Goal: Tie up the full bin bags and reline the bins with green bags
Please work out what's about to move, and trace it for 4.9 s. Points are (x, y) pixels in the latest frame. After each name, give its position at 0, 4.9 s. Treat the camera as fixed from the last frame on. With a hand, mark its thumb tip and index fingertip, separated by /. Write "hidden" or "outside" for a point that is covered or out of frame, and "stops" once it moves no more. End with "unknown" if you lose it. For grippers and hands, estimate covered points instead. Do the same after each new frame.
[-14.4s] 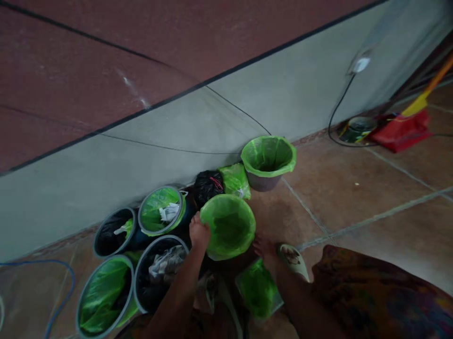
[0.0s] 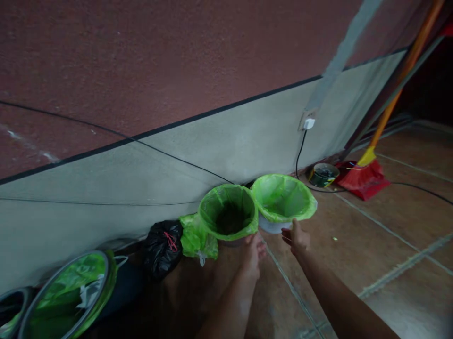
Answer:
right hand: (291, 219)/(285, 226) outside

